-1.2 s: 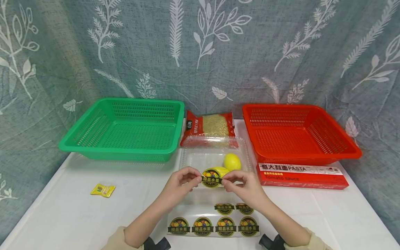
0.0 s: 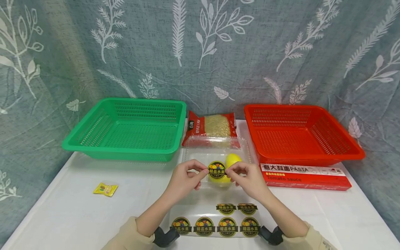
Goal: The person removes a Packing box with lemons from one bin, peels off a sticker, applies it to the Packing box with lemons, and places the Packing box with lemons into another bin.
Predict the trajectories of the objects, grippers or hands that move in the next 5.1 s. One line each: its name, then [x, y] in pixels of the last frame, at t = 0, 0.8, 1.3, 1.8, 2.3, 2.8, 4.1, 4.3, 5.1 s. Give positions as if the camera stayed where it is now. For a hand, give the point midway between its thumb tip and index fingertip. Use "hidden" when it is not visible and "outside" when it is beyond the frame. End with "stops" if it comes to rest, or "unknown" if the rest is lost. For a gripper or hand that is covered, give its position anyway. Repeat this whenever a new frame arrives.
round black and gold fruit sticker: [217, 170] [217, 157] stops
left hand: [200, 170] [201, 156] [202, 153] [202, 153] [202, 154] [202, 153] [206, 152] [206, 153] [204, 162]
right hand: [217, 171] [218, 158] [218, 155] [218, 155] [218, 156] [217, 156] [210, 153] [211, 154] [216, 164]

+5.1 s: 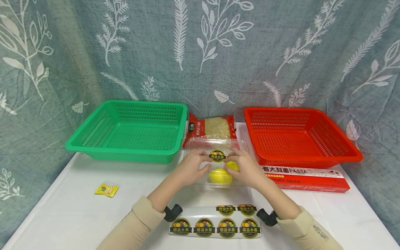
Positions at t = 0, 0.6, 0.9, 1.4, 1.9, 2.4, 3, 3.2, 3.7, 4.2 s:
left hand: [204, 163] [203, 163] [200, 160] [193, 158] [187, 157] [184, 156] [184, 154] stops
right hand: [216, 164] [217, 166] [219, 165] [223, 164] [230, 162] [240, 162] [253, 162] [258, 162] [267, 162] [274, 161]

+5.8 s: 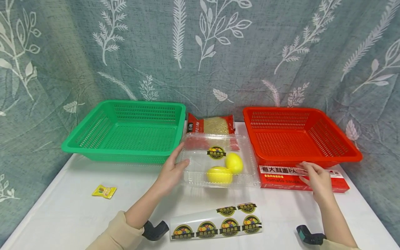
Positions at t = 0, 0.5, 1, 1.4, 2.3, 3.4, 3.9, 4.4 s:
round black and gold fruit sticker: [216, 153] [218, 150] [221, 141] [225, 132] [238, 115] [263, 111] [273, 115] [283, 116]
clear plastic box with lemons: [217, 160] [220, 158] [223, 149] [227, 139] [240, 124] [265, 120] [275, 124] [286, 125]
left hand: [179, 149] [180, 147] [184, 138] [187, 129] [201, 112] [226, 109] [236, 113] [246, 114]
right hand: [292, 161] [301, 155] [304, 152] stops

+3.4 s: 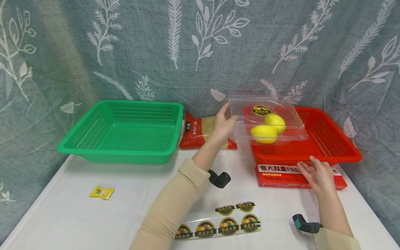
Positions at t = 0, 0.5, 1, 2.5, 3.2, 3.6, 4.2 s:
round black and gold fruit sticker: [261, 111] [271, 115] [282, 117] [290, 121] [288, 125] [288, 126] [287, 130]
clear plastic box with lemons: [263, 120] [274, 124] [284, 126] [290, 129] [289, 132] [288, 132] [285, 134]
left hand: [224, 109] [234, 114] [244, 115] [253, 118] [254, 122] [255, 123] [258, 126]

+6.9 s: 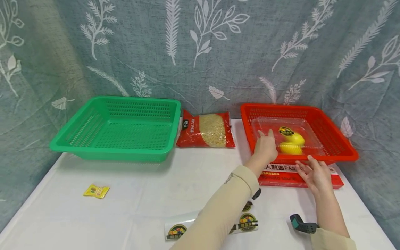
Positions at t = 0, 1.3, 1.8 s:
left hand: [262, 138] [256, 136] [240, 130]
right hand: [301, 151] [293, 157] [282, 159]

